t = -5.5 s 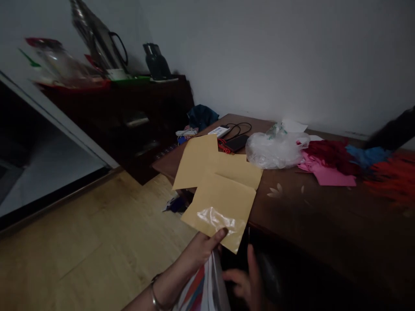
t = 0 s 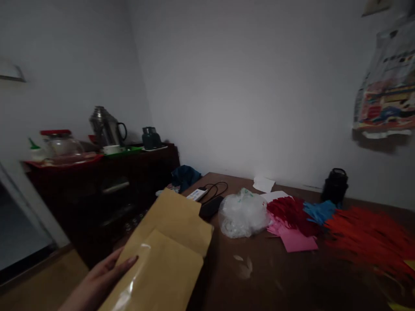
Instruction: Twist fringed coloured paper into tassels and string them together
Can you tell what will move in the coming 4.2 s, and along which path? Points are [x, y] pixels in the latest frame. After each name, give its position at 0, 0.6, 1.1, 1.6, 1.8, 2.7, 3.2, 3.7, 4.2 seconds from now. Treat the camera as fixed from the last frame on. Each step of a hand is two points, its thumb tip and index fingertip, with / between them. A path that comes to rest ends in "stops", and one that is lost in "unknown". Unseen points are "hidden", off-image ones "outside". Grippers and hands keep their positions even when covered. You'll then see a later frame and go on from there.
tan paper envelope: [161, 259] [188, 215] stops

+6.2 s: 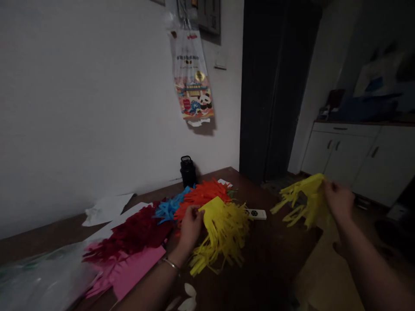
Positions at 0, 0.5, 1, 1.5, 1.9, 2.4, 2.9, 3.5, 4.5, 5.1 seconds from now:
yellow fringed paper sheet: [310, 192] [245, 284] outside outside outside outside outside outside outside outside
left hand: [204, 207]/[202, 206] [231, 289]/[233, 227] outside outside unknown
right hand: [323, 181]/[323, 186] [235, 259]/[229, 267] outside outside outside outside outside outside outside outside

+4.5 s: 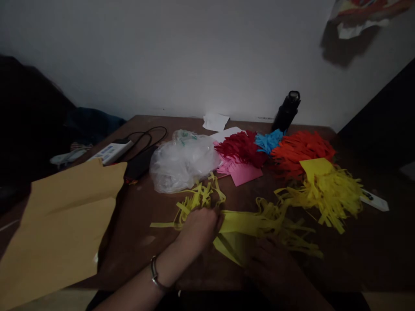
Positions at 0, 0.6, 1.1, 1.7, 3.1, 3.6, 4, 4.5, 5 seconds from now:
yellow fringed paper sheet: [237, 225] [235, 229] [236, 226] [234, 222] [229, 204] [206, 195] [216, 205] [231, 234] [236, 247]
yellow fringed paper sheet: [232, 248] [231, 254] [233, 255] [234, 243] [257, 226] [328, 196] [331, 199] [336, 203] [336, 203]
left hand: [220, 214]/[215, 220] [221, 234]/[226, 229] [219, 239]/[223, 236] [220, 215]/[216, 220] [205, 202]/[208, 206] [180, 203]/[184, 207] [187, 219]/[195, 217] [222, 244]/[227, 228] [221, 261]/[229, 255]
right hand: [248, 263]/[251, 274] [249, 238]/[241, 235] [253, 230]/[251, 237] [254, 217]/[255, 222] [279, 237]/[268, 236] [357, 206]/[345, 209] unknown

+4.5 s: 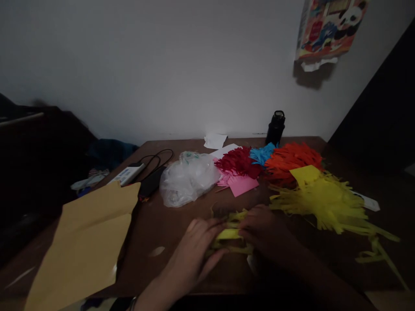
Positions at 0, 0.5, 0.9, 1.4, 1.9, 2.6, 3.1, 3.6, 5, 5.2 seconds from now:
yellow fringed paper sheet: [229, 234] [236, 250] [242, 251] [242, 255] [243, 248] [245, 247] [245, 246] [247, 245] [244, 247] [248, 243]
left hand: [222, 242]/[225, 229] [223, 262]/[230, 258] [236, 270]/[239, 256] [230, 253]/[237, 250] [232, 252]/[238, 257] [233, 258]/[240, 263] [230, 241]/[229, 250] [230, 245]/[231, 245] [203, 249]/[215, 232] [238, 273]/[253, 252]
right hand: [240, 227]/[240, 232] [257, 265]/[247, 260] [259, 264]/[249, 262] [258, 250]/[251, 251] [253, 247]/[253, 259] [262, 254]/[256, 260] [259, 233]/[256, 237] [261, 229]/[259, 225] [266, 257]/[254, 252] [264, 262]/[252, 256]

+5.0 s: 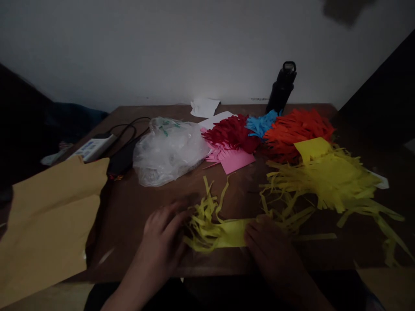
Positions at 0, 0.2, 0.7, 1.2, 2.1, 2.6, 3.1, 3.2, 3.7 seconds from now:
yellow fringed paper sheet: [232, 233] [238, 229] [240, 228] [240, 227] [239, 244] [242, 241] [241, 264] [241, 270] [244, 269]
left hand: [183, 236]/[198, 218] [223, 263]/[243, 241] [219, 233]/[224, 235] [220, 224]/[220, 225] [226, 248]/[234, 251] [217, 239]/[220, 239] [229, 274]/[240, 269] [226, 274]/[238, 274] [220, 269]/[228, 274]
right hand: [257, 246]/[244, 238] [255, 250]/[242, 241] [262, 230]/[255, 233] [259, 227]/[252, 225] [253, 245]/[248, 250] [267, 232]/[265, 239] [253, 274]/[249, 267] [257, 274]/[251, 274] [265, 264]/[261, 275]

